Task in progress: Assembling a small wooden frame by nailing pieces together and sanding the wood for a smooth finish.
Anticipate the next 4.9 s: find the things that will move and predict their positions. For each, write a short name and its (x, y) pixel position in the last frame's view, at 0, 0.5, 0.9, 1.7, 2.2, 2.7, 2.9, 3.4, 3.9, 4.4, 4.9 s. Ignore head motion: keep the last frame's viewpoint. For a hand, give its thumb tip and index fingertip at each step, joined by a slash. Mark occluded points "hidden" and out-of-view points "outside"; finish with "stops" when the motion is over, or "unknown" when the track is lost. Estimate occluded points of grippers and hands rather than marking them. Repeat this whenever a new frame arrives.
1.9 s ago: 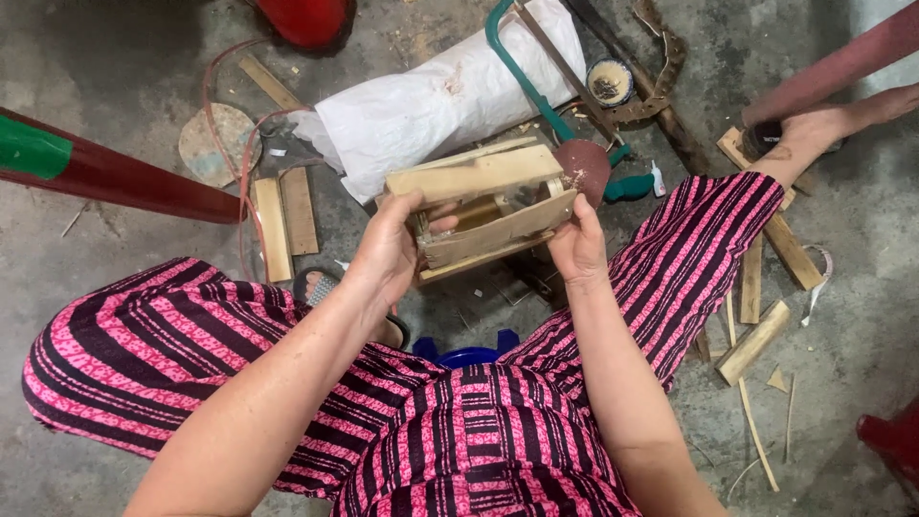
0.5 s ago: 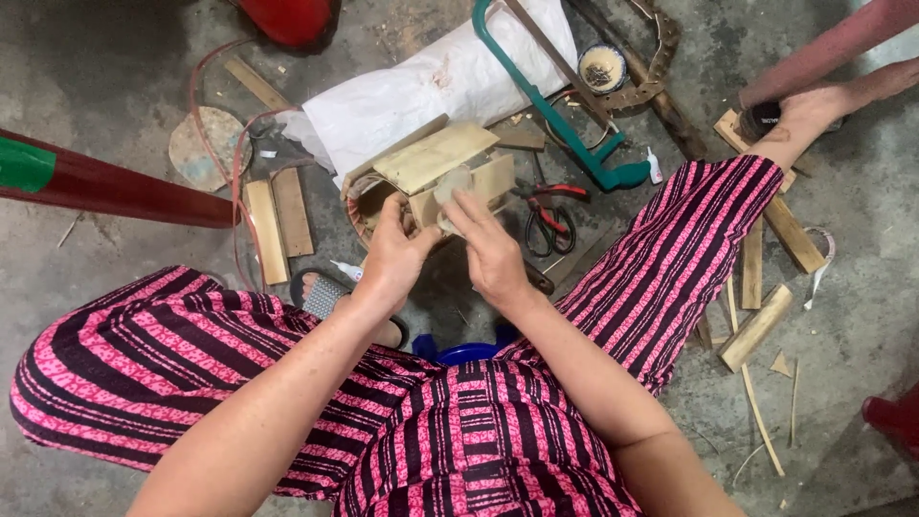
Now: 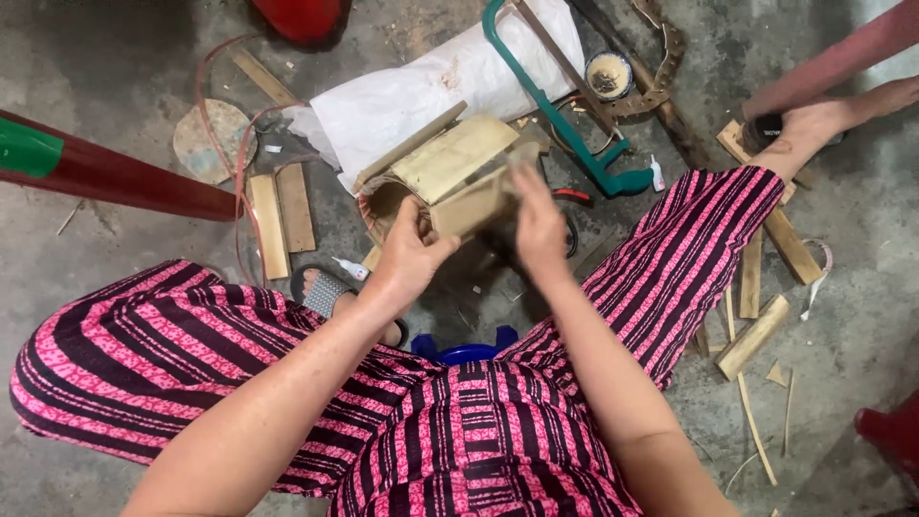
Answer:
slatted wooden cylinder frame: (442, 180) (445, 185) (443, 183) (457, 194) (452, 201) (442, 222) (442, 228) (455, 231) (460, 237) (462, 217) (440, 205)
small piece of sandpaper: (523, 162) (513, 163) (521, 164) (515, 157) (512, 172) (506, 201) (502, 208) (504, 213) (503, 189) (456, 183) (482, 162)
left hand: (460, 247)/(441, 209) (457, 254)/(443, 218) (460, 252)/(445, 217) (466, 265)/(458, 229) (459, 268)/(453, 238) (448, 291)/(437, 258) (453, 289)/(439, 265) (448, 270)/(411, 235) (465, 249)/(435, 210) (460, 210)/(419, 174) (442, 200)/(407, 167)
right hand: (526, 202)/(507, 175) (510, 205)/(492, 177) (533, 203)/(517, 170) (520, 199)/(495, 175) (520, 208)/(508, 184) (497, 239)/(490, 209) (498, 241)/(491, 212) (501, 247)/(493, 217) (504, 223)/(492, 198) (481, 214)/(452, 196) (495, 191)/(472, 174)

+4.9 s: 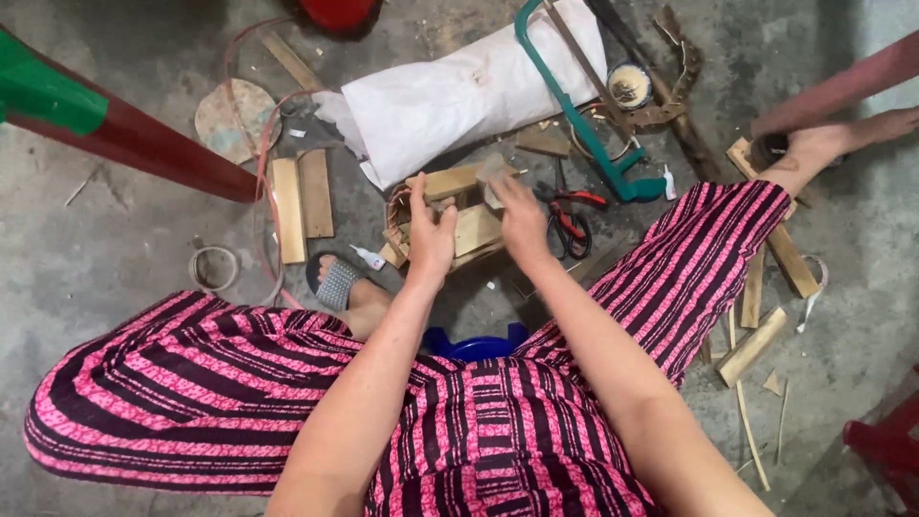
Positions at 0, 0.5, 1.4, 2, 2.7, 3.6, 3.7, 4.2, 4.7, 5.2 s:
small piece of sandpaper: (492, 175) (519, 168) (495, 172) (483, 185) (486, 195) (509, 175) (509, 174) (486, 184) (487, 171) (463, 188)
left hand: (453, 211)/(420, 177) (449, 218)/(417, 182) (454, 221)/(423, 184) (472, 219)/(447, 177) (437, 197)/(431, 201) (469, 233)/(458, 203) stops
right hand: (503, 204)/(482, 186) (524, 207)/(512, 182) (495, 208)/(486, 179) (502, 206)/(479, 188) (502, 227)/(478, 204) (523, 211)/(507, 182) (521, 208)/(506, 179) (509, 199)/(479, 179) (506, 203)/(483, 168) (495, 204)/(463, 189)

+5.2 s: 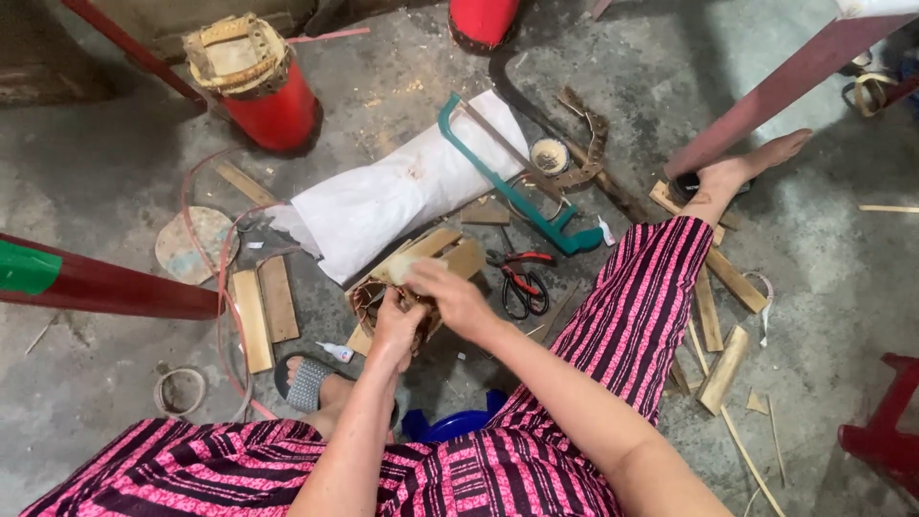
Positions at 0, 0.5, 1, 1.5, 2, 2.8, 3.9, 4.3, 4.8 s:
slatted wooden cylinder frame: (415, 284) (408, 294) (411, 285) (407, 296) (413, 282) (410, 290) (408, 300) (407, 307) (405, 312)
small piece of sandpaper: (409, 270) (437, 249) (408, 270) (435, 257) (423, 268) (453, 247) (427, 280) (442, 256) (418, 277)
left hand: (422, 312)/(408, 288) (435, 313)/(414, 290) (431, 316)/(416, 289) (421, 296)/(407, 282) (433, 312)/(425, 290) (411, 295)/(384, 290) (393, 290)/(380, 298) (407, 297)/(392, 299) (428, 322)/(417, 315)
right hand: (441, 280)/(409, 271) (455, 267)/(429, 257) (439, 282)/(410, 272) (459, 281)/(434, 263) (453, 283)/(424, 271) (472, 274)/(448, 252) (451, 303)/(425, 291) (464, 287)/(440, 267) (444, 295)/(418, 283)

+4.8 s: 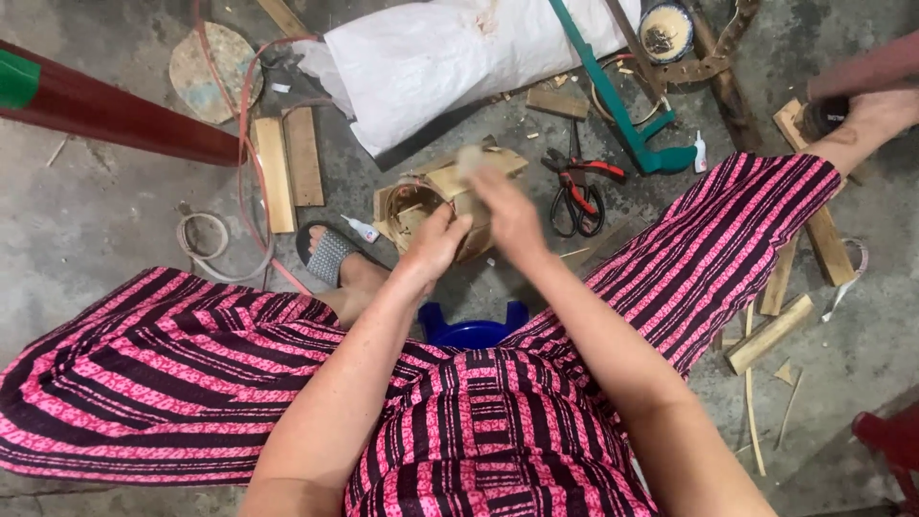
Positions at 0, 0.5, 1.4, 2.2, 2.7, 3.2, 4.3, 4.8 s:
slatted wooden cylinder frame: (451, 205) (449, 210) (446, 210) (457, 182) (458, 175) (448, 184) (451, 201) (459, 199)
small piece of sandpaper: (472, 165) (502, 165) (502, 175) (524, 138) (448, 181) (510, 136) (512, 144) (467, 184)
left hand: (475, 223)/(464, 209) (485, 236)/(471, 229) (456, 220)/(434, 217) (457, 217)/(437, 203) (452, 219)/(436, 199) (452, 223)/(435, 203) (448, 204)/(432, 196) (445, 202)/(431, 190)
right hand: (498, 192)/(470, 173) (524, 198)/(497, 171) (514, 210)/(491, 183) (530, 175)/(509, 150) (476, 197)/(448, 181) (511, 167)/(490, 150) (518, 184)/(494, 160) (490, 201)/(467, 187)

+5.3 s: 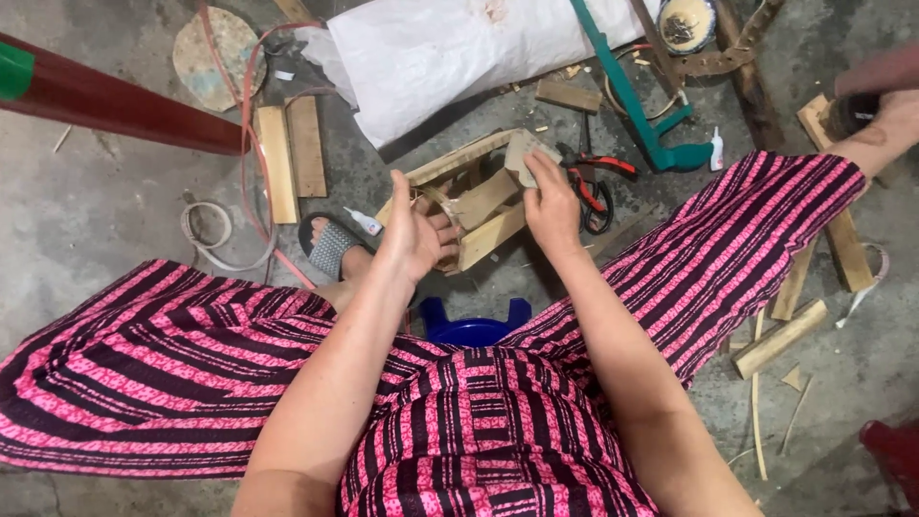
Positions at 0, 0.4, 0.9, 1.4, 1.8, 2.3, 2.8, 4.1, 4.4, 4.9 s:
slatted wooden cylinder frame: (464, 198) (479, 208) (472, 229) (476, 225) (459, 172) (454, 178) (451, 183) (461, 196) (457, 208) (463, 206)
small piece of sandpaper: (527, 157) (543, 154) (513, 184) (547, 188) (566, 156) (508, 150) (518, 154) (484, 169) (517, 157) (530, 169)
left hand: (390, 162)/(445, 179) (436, 175)/(442, 194) (485, 202)/(480, 204) (489, 212)/(475, 208) (474, 233)/(466, 222) (466, 235)/(460, 227) (472, 230)/(457, 209) (473, 228)/(461, 205) (443, 183)/(460, 197) (437, 170)/(449, 170)
right hand: (537, 190)/(526, 159) (553, 183)/(543, 160) (528, 209)/(509, 190) (555, 204)/(543, 185) (571, 186)/(562, 162) (515, 184)/(495, 161) (523, 187)/(506, 148) (504, 191)/(476, 171) (534, 184)/(507, 156) (544, 197)/(519, 168)

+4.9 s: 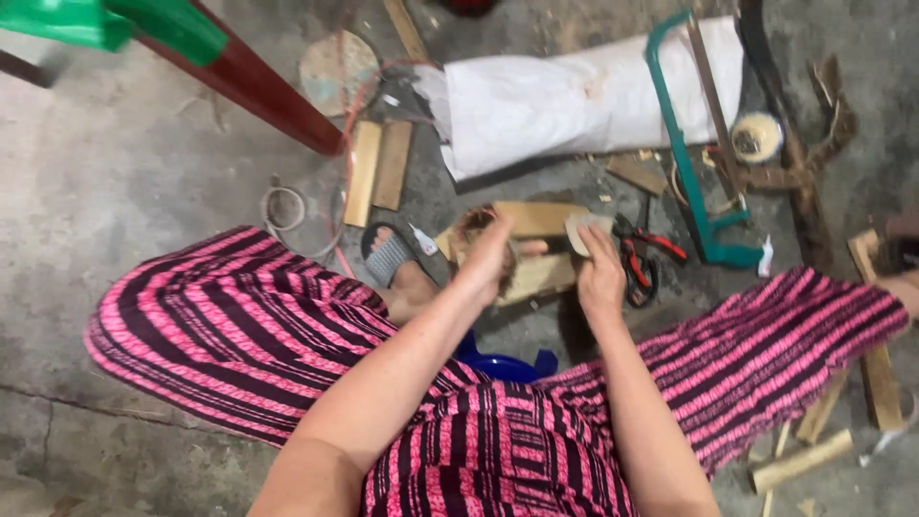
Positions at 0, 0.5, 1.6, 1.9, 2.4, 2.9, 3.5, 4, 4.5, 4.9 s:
slatted wooden cylinder frame: (520, 250) (519, 242) (527, 244) (533, 248) (529, 253) (529, 251) (524, 247) (514, 124) stops
small piece of sandpaper: (587, 231) (549, 228) (555, 240) (610, 211) (566, 210) (569, 214) (599, 215) (600, 77) (560, 93) (519, 132)
left hand: (507, 212)/(512, 215) (522, 233)/(526, 231) (526, 236)/(532, 232) (536, 248)/(538, 237) (543, 250)/(538, 234) (545, 255)/(539, 238) (534, 239)/(528, 231) (516, 167)/(507, 144) (523, 174)/(514, 155) (516, 176)/(510, 153)
right hand: (594, 260)/(577, 228) (564, 259)/(546, 232) (577, 267)/(550, 234) (624, 239)/(606, 214) (588, 239)/(561, 217) (583, 238)/(558, 221) (607, 233)/(590, 211) (613, 119)/(595, 79) (555, 119)/(534, 99) (535, 147)/(511, 128)

